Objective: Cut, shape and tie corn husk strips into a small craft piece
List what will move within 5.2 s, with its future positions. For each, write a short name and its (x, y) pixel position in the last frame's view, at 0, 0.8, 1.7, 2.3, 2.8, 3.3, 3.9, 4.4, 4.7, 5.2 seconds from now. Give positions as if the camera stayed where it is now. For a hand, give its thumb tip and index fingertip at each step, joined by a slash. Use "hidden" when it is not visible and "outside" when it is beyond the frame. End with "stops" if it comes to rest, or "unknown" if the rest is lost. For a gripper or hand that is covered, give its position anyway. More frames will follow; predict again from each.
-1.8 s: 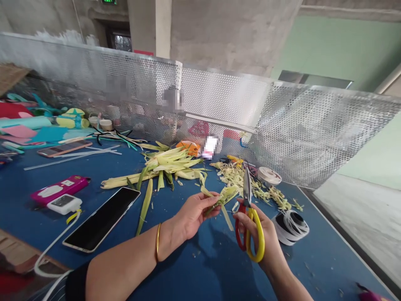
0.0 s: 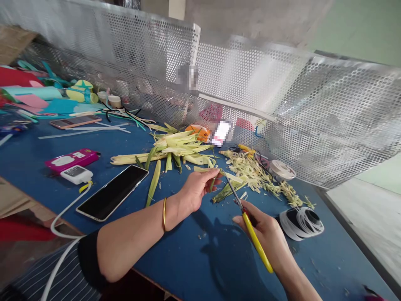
scissors with red and yellow handles: (247, 219) (252, 215) (246, 219) (252, 215) (231, 222) (238, 230) stops
small folded corn husk piece: (214, 180) (217, 174) (219, 182) (222, 182) (216, 177) (240, 200) (242, 200) (240, 202) (240, 205) (243, 207)
left hand: (220, 169)/(221, 173) (222, 173)/(221, 174) (222, 183)/(226, 185) (223, 179)/(224, 181) (221, 177)/(220, 174) (241, 205)/(236, 199) (243, 206)/(239, 203) (249, 211)/(240, 206) (246, 207)/(240, 206) (248, 209)/(243, 211)
right hand: (233, 216)/(234, 207) (239, 213)/(240, 200) (238, 216)/(239, 204) (242, 211)/(246, 202) (238, 224)/(232, 213) (242, 204)/(240, 203) (248, 200)/(243, 202) (245, 202)/(242, 206) stops

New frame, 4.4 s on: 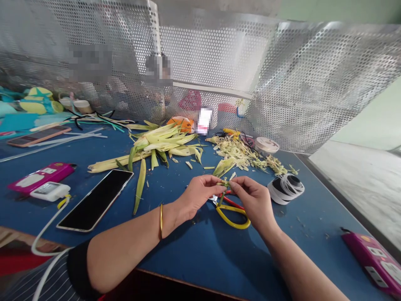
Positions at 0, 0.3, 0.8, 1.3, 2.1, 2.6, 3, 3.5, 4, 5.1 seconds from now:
small folded corn husk piece: (226, 183) (226, 186) (227, 187) (227, 189) (228, 185) (229, 186) (228, 186) (226, 183) (228, 186) (217, 182)
left hand: (233, 189)/(226, 186) (230, 187)/(226, 187) (232, 188)/(228, 191) (233, 190)/(230, 191) (230, 188)/(227, 185) (231, 182)/(228, 190) (233, 186)/(227, 188) (228, 180)/(227, 190) (228, 176)/(227, 188) (227, 182)/(222, 184)
right hand: (230, 182)/(229, 186) (230, 182)/(228, 186) (229, 184)/(229, 186) (228, 185)/(232, 190) (232, 181)/(234, 187) (231, 181)/(235, 188) (231, 180)/(233, 187) (231, 182)/(229, 177) (233, 181)/(231, 186) (217, 190)/(218, 200)

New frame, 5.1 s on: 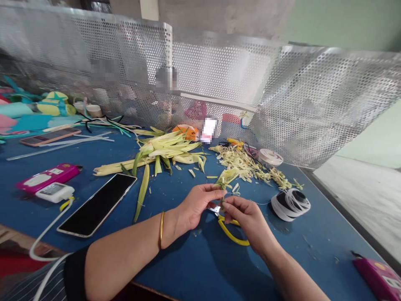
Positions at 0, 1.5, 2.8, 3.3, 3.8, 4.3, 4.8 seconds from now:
small folded corn husk piece: (222, 192) (220, 187) (222, 189) (217, 185) (218, 185) (223, 189) (224, 189)
right hand: (222, 201)/(222, 211) (227, 200)/(227, 203) (231, 202)/(229, 207) (232, 200)/(232, 207) (229, 200)/(230, 204) (224, 203)/(226, 211) (226, 203)/(227, 211)

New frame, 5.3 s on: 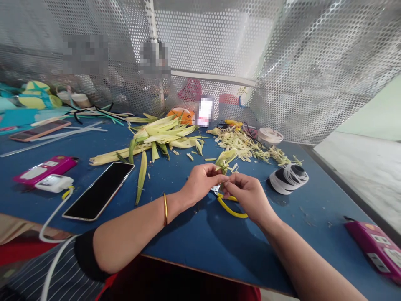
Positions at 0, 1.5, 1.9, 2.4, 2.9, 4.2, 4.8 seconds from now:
right hand: (224, 183)/(227, 190) (228, 176)/(228, 178) (226, 179)/(229, 183) (224, 180)/(226, 186) (226, 181)/(229, 187) (227, 182)/(229, 190) (226, 178)/(226, 184)

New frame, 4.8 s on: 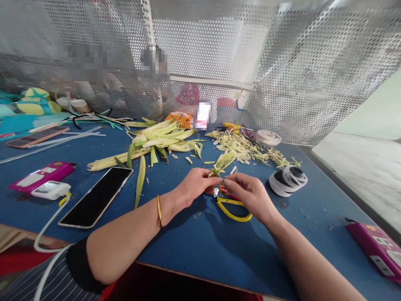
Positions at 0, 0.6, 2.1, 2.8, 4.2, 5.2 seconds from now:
small folded corn husk piece: (217, 173) (225, 182) (228, 180) (225, 180) (226, 179) (230, 176)
left hand: (231, 181)/(221, 185) (225, 191)/(215, 197) (234, 185)/(229, 192) (228, 191)/(222, 194) (233, 185)/(227, 194) (232, 183)/(225, 192)
right hand: (225, 181)/(225, 187) (222, 181)/(226, 188) (227, 178)/(228, 178) (223, 180)/(226, 179) (226, 176)/(227, 181) (230, 173)/(234, 182)

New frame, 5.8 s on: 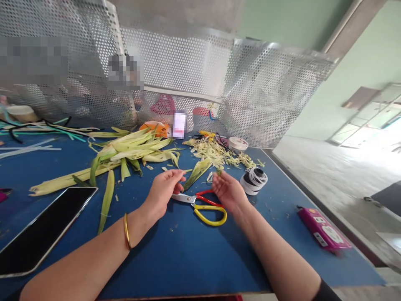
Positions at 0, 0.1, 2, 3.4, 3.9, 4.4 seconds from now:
tapered corn husk bundle with green tip: (198, 171) (198, 171) (198, 171) (182, 162) (184, 149) (184, 149)
thin corn husk strip: (186, 171) (187, 170) (178, 170) (182, 187) hidden hidden
left hand: (187, 171)/(186, 175) (189, 173)/(187, 176) (186, 176)/(187, 177) (190, 180)/(191, 182) (193, 184)/(194, 187) (193, 183)/(194, 186)
right hand: (220, 167)/(219, 173) (231, 162)/(225, 166) (212, 144)/(215, 149) (193, 166)/(194, 165) (220, 163)/(217, 158) unknown

